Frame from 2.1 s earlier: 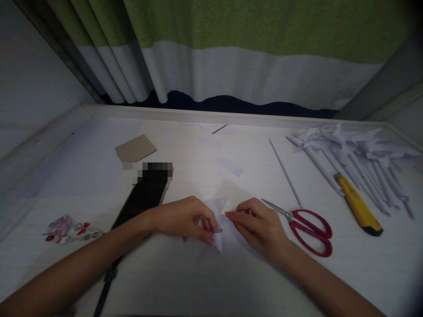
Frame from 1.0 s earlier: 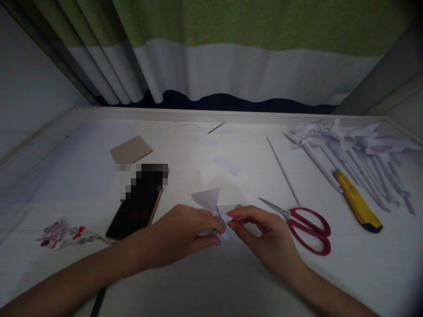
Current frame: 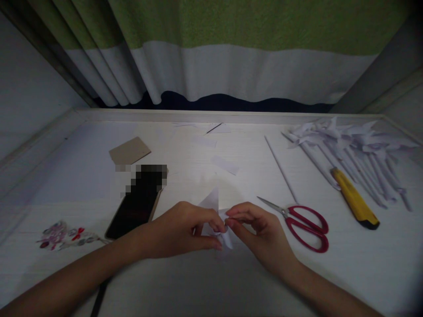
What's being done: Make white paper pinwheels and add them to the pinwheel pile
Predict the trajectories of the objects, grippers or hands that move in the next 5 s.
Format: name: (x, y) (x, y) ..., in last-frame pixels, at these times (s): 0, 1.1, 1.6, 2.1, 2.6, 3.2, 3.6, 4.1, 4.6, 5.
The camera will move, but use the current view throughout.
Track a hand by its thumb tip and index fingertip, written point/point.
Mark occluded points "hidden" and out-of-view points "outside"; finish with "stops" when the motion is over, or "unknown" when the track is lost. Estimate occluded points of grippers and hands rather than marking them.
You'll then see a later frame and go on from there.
white paper pinwheel: (222, 224) (223, 227) (217, 232) (210, 242) (220, 221) (215, 231) (213, 238) (214, 243) (213, 247) (212, 248)
left hand: (220, 248)/(223, 236) (221, 228)/(217, 223) (212, 235)/(225, 217) (210, 248)/(214, 235) (215, 224)/(211, 222) (206, 230)/(209, 229) (205, 234)/(211, 239) (207, 233)/(210, 240) (210, 237)/(209, 242) (208, 237)/(208, 242)
right hand: (230, 223)/(229, 217) (224, 239)/(219, 216) (230, 248)/(219, 240) (228, 244)/(218, 243) (239, 217)/(236, 208) (213, 218)/(208, 212) (216, 222)/(210, 219) (214, 226)/(210, 225) (218, 235)/(213, 228) (214, 239)/(210, 232)

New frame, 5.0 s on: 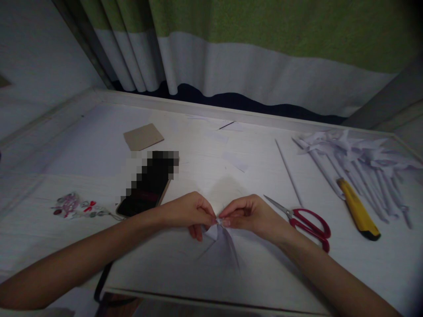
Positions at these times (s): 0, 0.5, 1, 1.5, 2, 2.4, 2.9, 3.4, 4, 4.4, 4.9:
white paper pinwheel: (220, 234) (218, 235) (218, 236) (217, 235) (217, 235) (216, 235) (215, 235) (215, 226) (217, 224) (215, 230) (216, 230)
left hand: (216, 224)/(215, 229) (215, 225)/(215, 230) (215, 225)/(214, 229) (213, 224)/(214, 229) (214, 224)/(213, 229) (214, 224)/(211, 230) (214, 225)/(211, 230) (214, 212)/(213, 220) (217, 225)/(211, 219) (217, 231)/(215, 229) (217, 229)/(216, 229)
right hand: (224, 226)/(220, 218) (222, 228)/(219, 222) (222, 228)/(220, 222) (220, 230)/(219, 224) (218, 231)/(218, 226) (216, 232)/(216, 227) (215, 230)/(214, 226) (221, 222)/(218, 211) (226, 212)/(223, 205) (224, 221)/(215, 218) (227, 218)/(216, 212)

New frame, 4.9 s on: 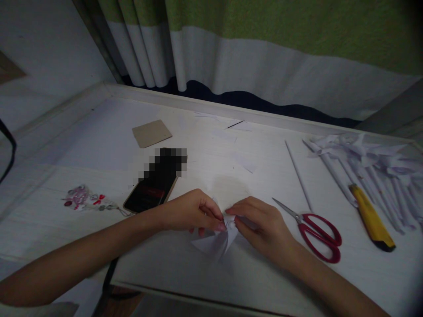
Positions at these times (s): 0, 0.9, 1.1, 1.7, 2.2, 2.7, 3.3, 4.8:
white paper pinwheel: (225, 231) (222, 227) (222, 225) (222, 224) (220, 218) (220, 211) (219, 203) (223, 199)
left hand: (226, 230)/(225, 230) (227, 224)/(224, 217) (226, 219)/(227, 220) (226, 216)/(223, 213) (223, 204)/(211, 197) (224, 204)/(212, 199) (218, 192)/(210, 188) (224, 198)/(224, 197)
right hand: (237, 219)/(225, 212) (237, 222)/(230, 218) (235, 221)/(230, 218) (236, 218)/(234, 215) (235, 228)/(237, 210) (232, 228)/(234, 212) (246, 213)/(239, 207) (241, 212)/(239, 206)

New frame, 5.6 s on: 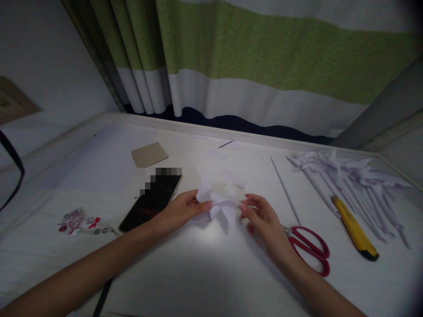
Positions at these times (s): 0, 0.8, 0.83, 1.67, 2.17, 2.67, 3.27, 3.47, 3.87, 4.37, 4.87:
white paper pinwheel: (217, 204) (217, 206) (217, 206) (216, 213) (217, 219) (216, 222) (219, 230) (221, 235) (221, 232) (221, 230) (222, 243)
left hand: (215, 204)/(216, 202) (212, 201)/(215, 206) (212, 200)/(215, 205) (217, 213)/(220, 210) (219, 218)/(223, 212) (221, 225)/(217, 225) (209, 236)/(225, 227) (212, 242)/(228, 232) (215, 227)/(225, 225) (212, 236)/(228, 216) (214, 250)/(232, 237)
right hand: (243, 206)/(247, 198) (238, 217)/(234, 213) (238, 218)/(233, 213) (236, 226)/(227, 213) (238, 232)/(226, 224) (226, 231)/(222, 229) (232, 229)/(224, 228) (232, 231)/(225, 230) (235, 236)/(221, 232) (236, 236)/(224, 232) (232, 242)/(224, 244)

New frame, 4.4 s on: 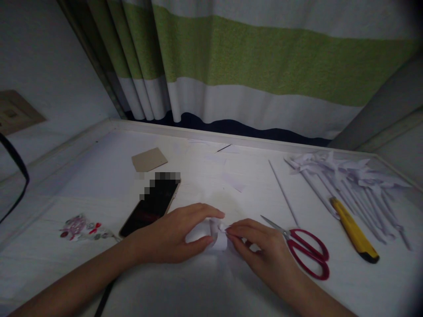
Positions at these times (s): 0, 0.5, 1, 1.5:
white paper pinwheel: (219, 233) (220, 247) (216, 248) (215, 255)
left hand: (210, 239)/(225, 219) (211, 253)/(229, 240) (208, 251)/(227, 237) (209, 249)/(223, 248)
right hand: (234, 239)/(222, 235) (230, 245)/(222, 247) (231, 249)/(219, 249) (230, 256)/(219, 258)

